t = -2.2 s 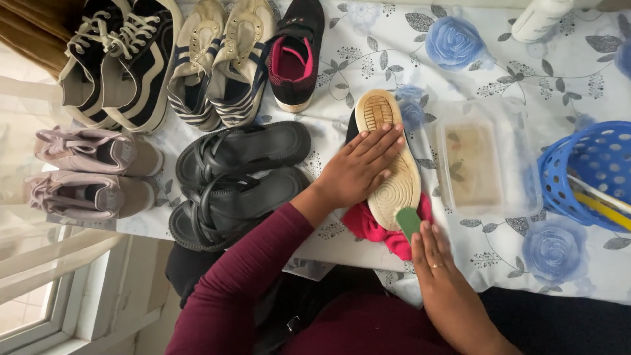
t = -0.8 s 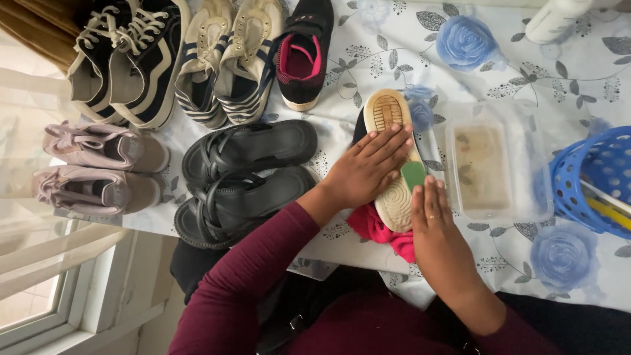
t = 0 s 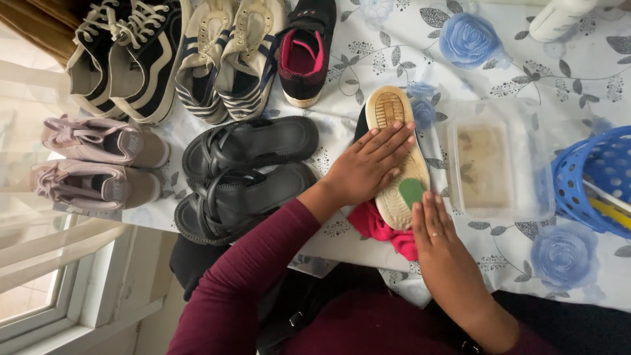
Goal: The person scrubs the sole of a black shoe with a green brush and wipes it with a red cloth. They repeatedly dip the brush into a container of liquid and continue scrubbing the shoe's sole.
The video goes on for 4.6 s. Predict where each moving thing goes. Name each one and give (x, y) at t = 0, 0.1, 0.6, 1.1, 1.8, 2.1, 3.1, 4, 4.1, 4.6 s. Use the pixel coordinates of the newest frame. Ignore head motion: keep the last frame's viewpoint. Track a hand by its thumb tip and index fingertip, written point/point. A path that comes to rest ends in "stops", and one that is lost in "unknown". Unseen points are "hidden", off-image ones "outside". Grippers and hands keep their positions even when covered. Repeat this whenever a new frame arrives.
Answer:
green scrub brush: (414, 198) (412, 191) (411, 204) (416, 207) (498, 184) (484, 189) (497, 203) stops
red cloth: (383, 231) (383, 231) (383, 231) (383, 231) (383, 231) (383, 231) (383, 231) (395, 217) (395, 223) (381, 227)
left hand: (397, 169)/(413, 135) (399, 169)/(414, 136) (398, 169)/(413, 136) (398, 171)/(413, 135) (409, 174)/(411, 134) (409, 175)/(409, 135) (406, 173)/(410, 137) (400, 167)/(409, 136) stops
right hand: (425, 248)/(416, 204) (424, 237)/(414, 196) (427, 249)/(414, 210) (428, 251)/(418, 213) (523, 232)/(510, 194) (465, 230)/(482, 206) (438, 249)/(437, 237) (387, 238)/(380, 237) (401, 246)/(396, 240) (396, 235)/(387, 221)

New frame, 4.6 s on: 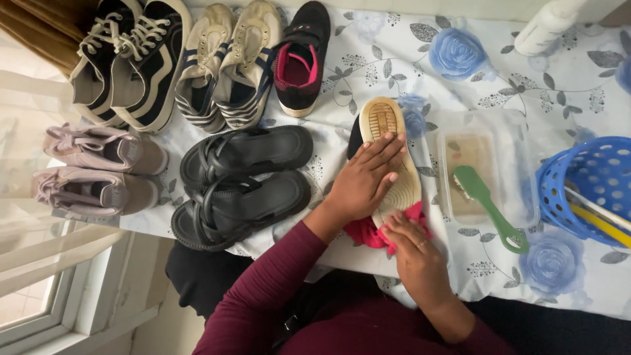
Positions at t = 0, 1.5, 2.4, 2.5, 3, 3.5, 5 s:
black shoe with cream sole: (387, 164) (387, 165) (398, 157) (391, 157) (386, 167) stops
left hand: (396, 175)/(404, 145) (398, 175)/(407, 146) (401, 178)/(406, 163) (399, 180)/(401, 166) (398, 181)/(403, 149) (396, 178)/(404, 147) (398, 178)/(408, 153)
right hand: (393, 240)/(384, 227) (400, 224)/(381, 217) (401, 220)/(399, 204) (399, 223)/(395, 206) (400, 227)/(388, 211) (402, 219)/(390, 207) (397, 217)/(389, 216)

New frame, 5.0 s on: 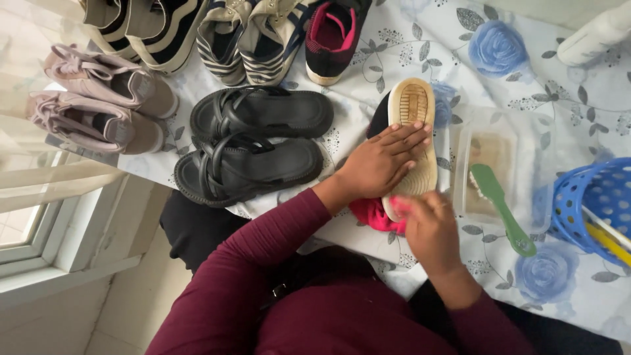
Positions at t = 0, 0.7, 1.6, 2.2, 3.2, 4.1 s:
green scrub brush: (502, 208) (502, 208) (502, 208) (502, 208) (502, 208) (488, 176)
left hand: (415, 163)/(430, 139) (414, 163)/(429, 134) (416, 163)/(432, 138) (419, 163)/(433, 142) (420, 164)/(430, 137) (459, 224)/(460, 172)
right hand: (405, 203)/(397, 200) (415, 222)/(413, 209) (405, 216)/(397, 214) (421, 193)/(423, 187) (435, 245)/(444, 218) (488, 215)/(493, 185)

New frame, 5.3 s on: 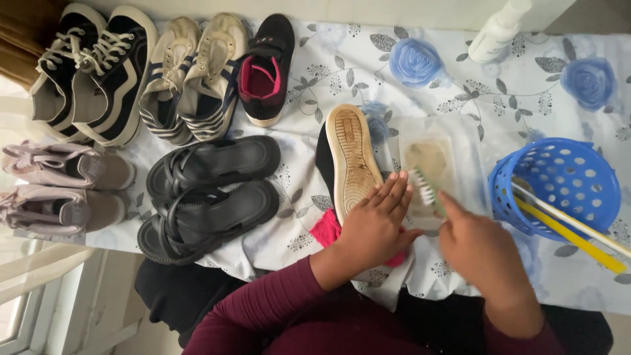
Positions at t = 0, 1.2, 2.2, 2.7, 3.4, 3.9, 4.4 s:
green scrub brush: (434, 201) (429, 225) (395, 234) (397, 242) (394, 239) (398, 246) (407, 234)
left hand: (418, 232)/(408, 184) (366, 181)/(376, 154) stops
right hand: (448, 229)/(444, 192) (453, 228)/(436, 234) (403, 246)/(402, 243) (407, 256)/(407, 248) (396, 253)/(402, 245) (405, 262)/(409, 252) (419, 249)/(421, 243)

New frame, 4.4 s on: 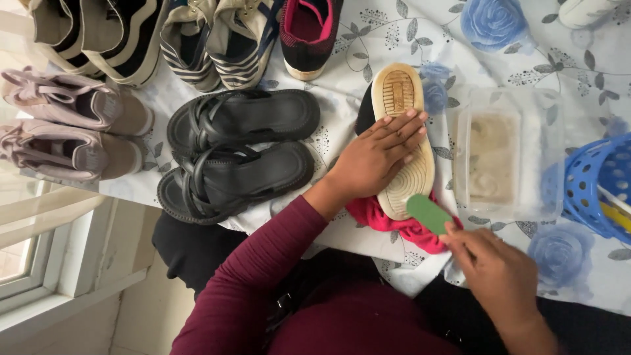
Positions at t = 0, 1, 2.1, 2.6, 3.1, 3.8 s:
green scrub brush: (442, 223) (421, 218) (402, 215) (410, 221) (412, 223) (414, 211)
right hand: (453, 240)/(457, 234) (466, 255)/(431, 218) (439, 253)/(409, 218) (453, 262)/(419, 225) (460, 264)/(421, 227) (464, 249)/(423, 216)

